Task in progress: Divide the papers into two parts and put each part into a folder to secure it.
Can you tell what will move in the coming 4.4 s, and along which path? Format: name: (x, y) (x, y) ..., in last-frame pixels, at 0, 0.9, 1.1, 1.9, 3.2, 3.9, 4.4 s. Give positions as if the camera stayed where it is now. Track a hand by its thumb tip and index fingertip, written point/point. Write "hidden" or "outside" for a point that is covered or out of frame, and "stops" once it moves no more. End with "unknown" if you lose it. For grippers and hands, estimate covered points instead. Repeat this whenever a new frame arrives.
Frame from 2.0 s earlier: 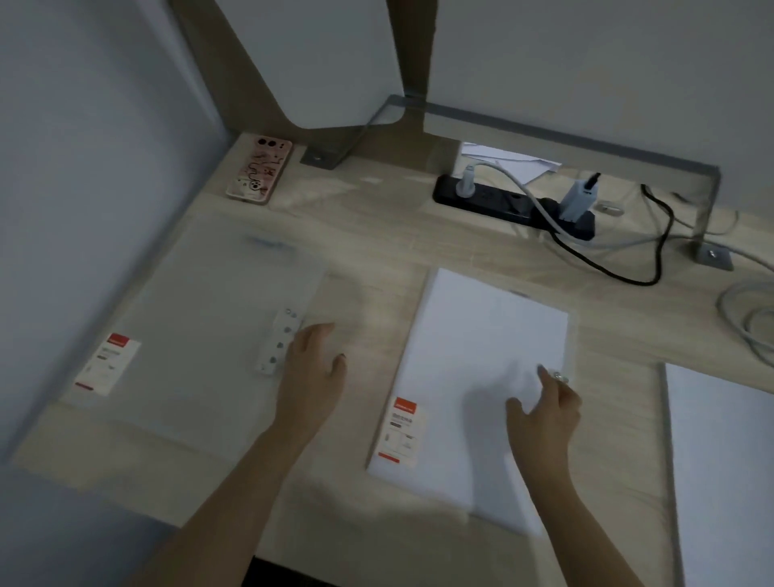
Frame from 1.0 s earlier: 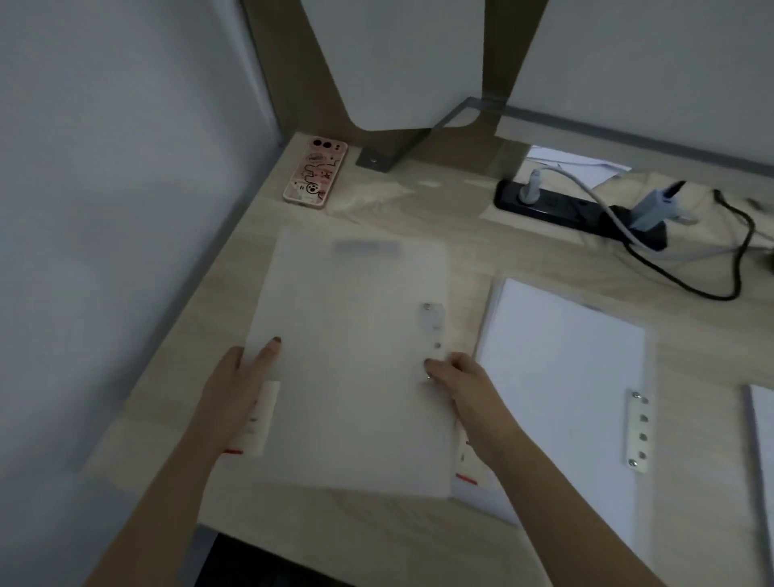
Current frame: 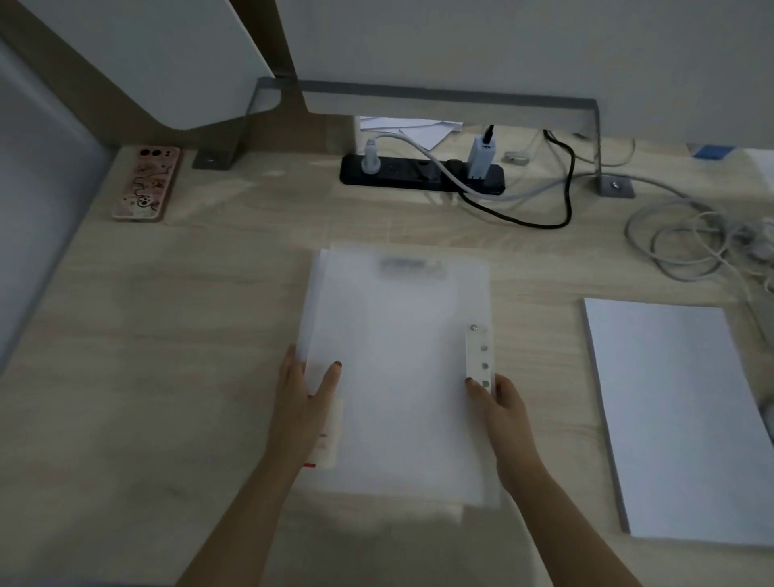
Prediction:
translucent double-clip folder: (402, 369) (470, 376) (482, 384) (370, 368) (384, 365) (372, 366) (385, 369)
left hand: (342, 360)/(306, 346) (413, 392)/(386, 346) (422, 386)/(393, 352) (200, 321)/(212, 333) (189, 366)/(201, 364) (164, 301)/(195, 324) (197, 318)/(208, 319)
right hand: (470, 382)/(468, 379) (552, 381)/(565, 357) (601, 366)/(577, 340) (344, 380)/(375, 326) (353, 402)/(381, 331) (350, 404)/(379, 331) (347, 408)/(382, 340)

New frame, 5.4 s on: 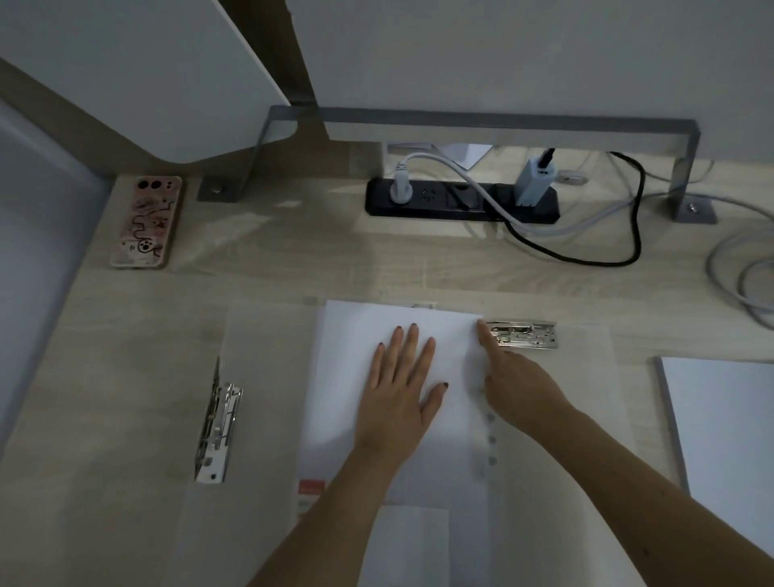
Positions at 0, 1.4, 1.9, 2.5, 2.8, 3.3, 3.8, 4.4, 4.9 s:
translucent double-clip folder: (429, 442) (402, 443) stops
stack of white paper: (728, 454) (728, 454) (728, 454) (736, 481) (736, 477) (746, 481) (747, 481) (737, 476) (744, 479)
left hand: (439, 381)/(424, 339) (486, 447)/(481, 397) (719, 531)/(700, 480) (731, 521)/(748, 537) (736, 513)/(743, 509) outside outside/(761, 490) outside/(752, 488) outside/(726, 465)
right hand: (494, 372)/(484, 311) (616, 476)/(634, 424) (760, 524)/(742, 487) (762, 518)/(737, 480) (769, 516)/(740, 499) outside outside outside/(745, 496) outside/(773, 538)

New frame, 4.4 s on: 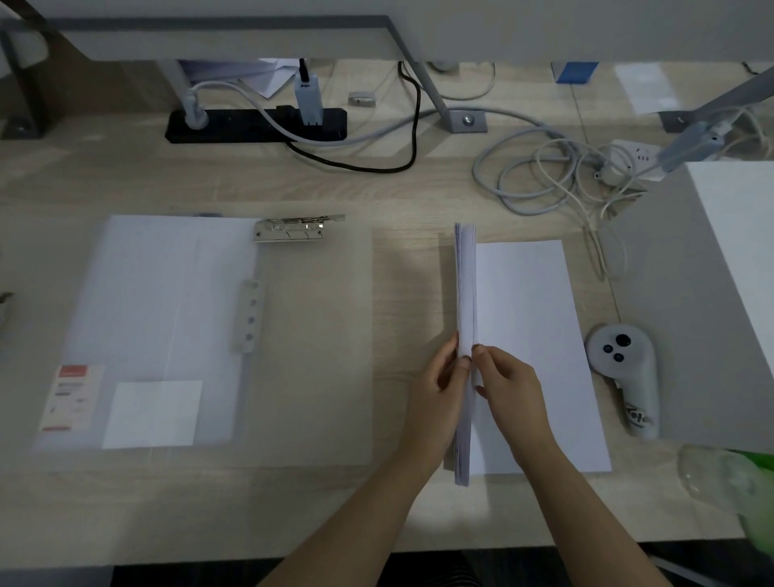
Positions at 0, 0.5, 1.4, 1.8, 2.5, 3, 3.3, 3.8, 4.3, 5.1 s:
stack of white paper: (518, 353) (521, 354) (452, 323) (303, 352) (308, 362) (304, 350) (301, 348) (306, 347) (301, 348) (296, 350)
left hand: (465, 360)/(462, 334) (458, 348)/(436, 315) (371, 330)/(376, 302) (184, 328)/(196, 339) (192, 333)/(201, 345) (190, 315)/(195, 323) (185, 315)/(190, 321) (195, 318)/(194, 325) (192, 319)/(192, 325) (239, 324)/(243, 297)
right hand: (475, 346)/(461, 343) (476, 350)/(463, 367) (524, 303)/(515, 297) (362, 322)/(350, 326) (357, 347)/(346, 350) (356, 332)/(350, 331) (351, 329)/(359, 326) (355, 327)/(364, 322) (353, 326)/(361, 321) (338, 258)/(354, 245)

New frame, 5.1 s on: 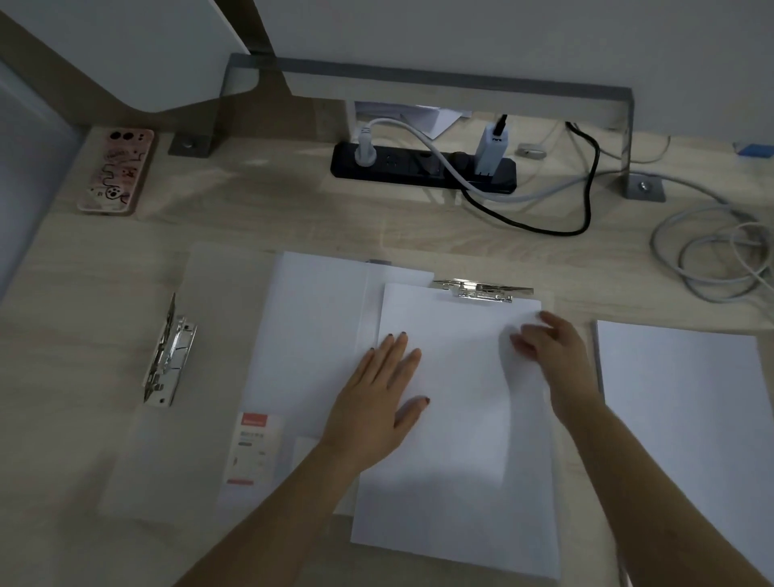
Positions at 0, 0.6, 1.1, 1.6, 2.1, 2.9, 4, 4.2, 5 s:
translucent double-clip folder: (343, 393) (346, 394) (349, 391) (346, 396) (346, 396) (346, 396) (346, 396) (346, 396) (379, 399)
stack of white paper: (692, 448) (692, 448) (692, 448) (692, 448) (692, 448) (667, 448) (724, 422) (635, 405) (322, 392)
left hand: (421, 391)/(412, 354) (423, 392)/(412, 348) (424, 392)/(412, 349) (422, 392)/(409, 346) (582, 446)/(582, 390) (651, 465)/(613, 425) (645, 407)/(600, 383) (551, 395)/(558, 389) (135, 351)/(145, 332)
right hand: (526, 331)/(533, 314) (485, 296)/(464, 259) (450, 310)/(436, 266) (461, 324)/(457, 271) (741, 466)/(748, 434) (759, 444)/outside outside outside/(767, 385) (351, 390)/(350, 365)

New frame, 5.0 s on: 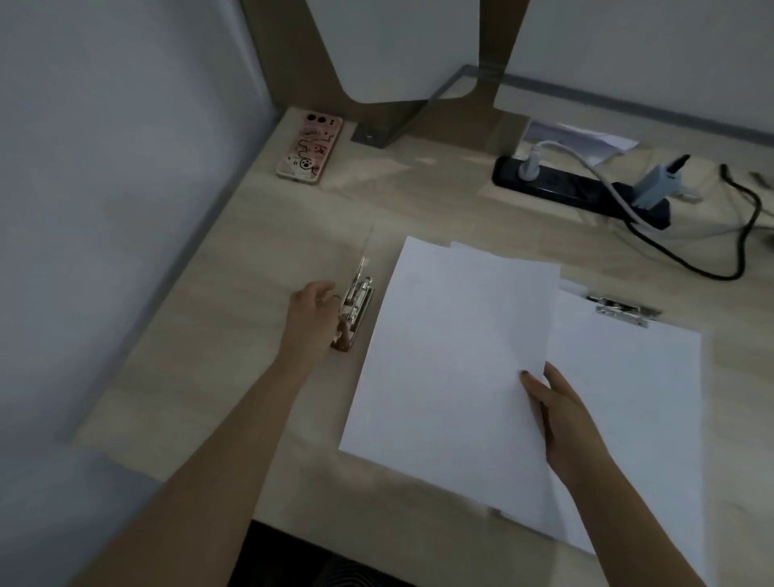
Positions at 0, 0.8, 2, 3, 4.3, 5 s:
translucent double-clip folder: (514, 393) (511, 387) (513, 387) (517, 399) (549, 395) (494, 367)
translucent folder filled with paper: (480, 365) (480, 365) (480, 365) (480, 365) (480, 365) (500, 373)
stack of white paper: (617, 424) (617, 424) (617, 424) (617, 424) (576, 414) (504, 373)
stack of white paper: (460, 375) (433, 355) (430, 360) (448, 351) (565, 403) (499, 366)
left hand: (332, 297)/(335, 284) (342, 270)/(361, 279) (336, 329)/(346, 339) (391, 302)/(404, 310) (523, 409)/(494, 401) (439, 380)/(413, 342)
right hand: (520, 373)/(513, 352) (487, 356)/(492, 342) (488, 365)/(495, 348) (476, 377)/(482, 353) (661, 471)/(642, 457) (579, 417)/(569, 400)

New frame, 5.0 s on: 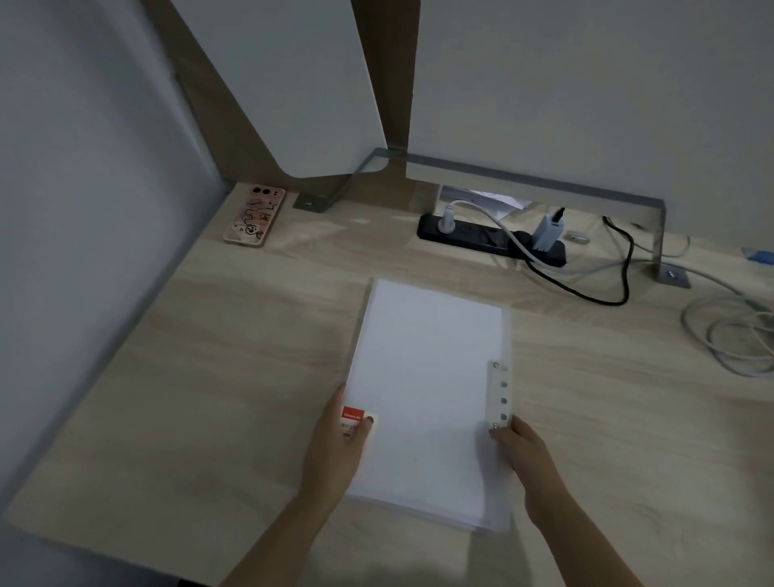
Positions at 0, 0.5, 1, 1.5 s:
translucent double-clip folder: (429, 399) (365, 357) (317, 290) (318, 287)
translucent folder filled with paper: (427, 403) (361, 359) (313, 290) (314, 289)
stack of white paper: (428, 402) (364, 360) (317, 293) (318, 291)
stack of white paper: (427, 397) (362, 355) (315, 288) (316, 286)
left hand: (368, 414)/(346, 381) (304, 368)/(287, 341) (259, 303)/(247, 280) (260, 299)/(248, 277)
right hand: (493, 436)/(485, 421) (416, 389)/(417, 388) (365, 324)/(363, 324) (361, 315)/(367, 317)

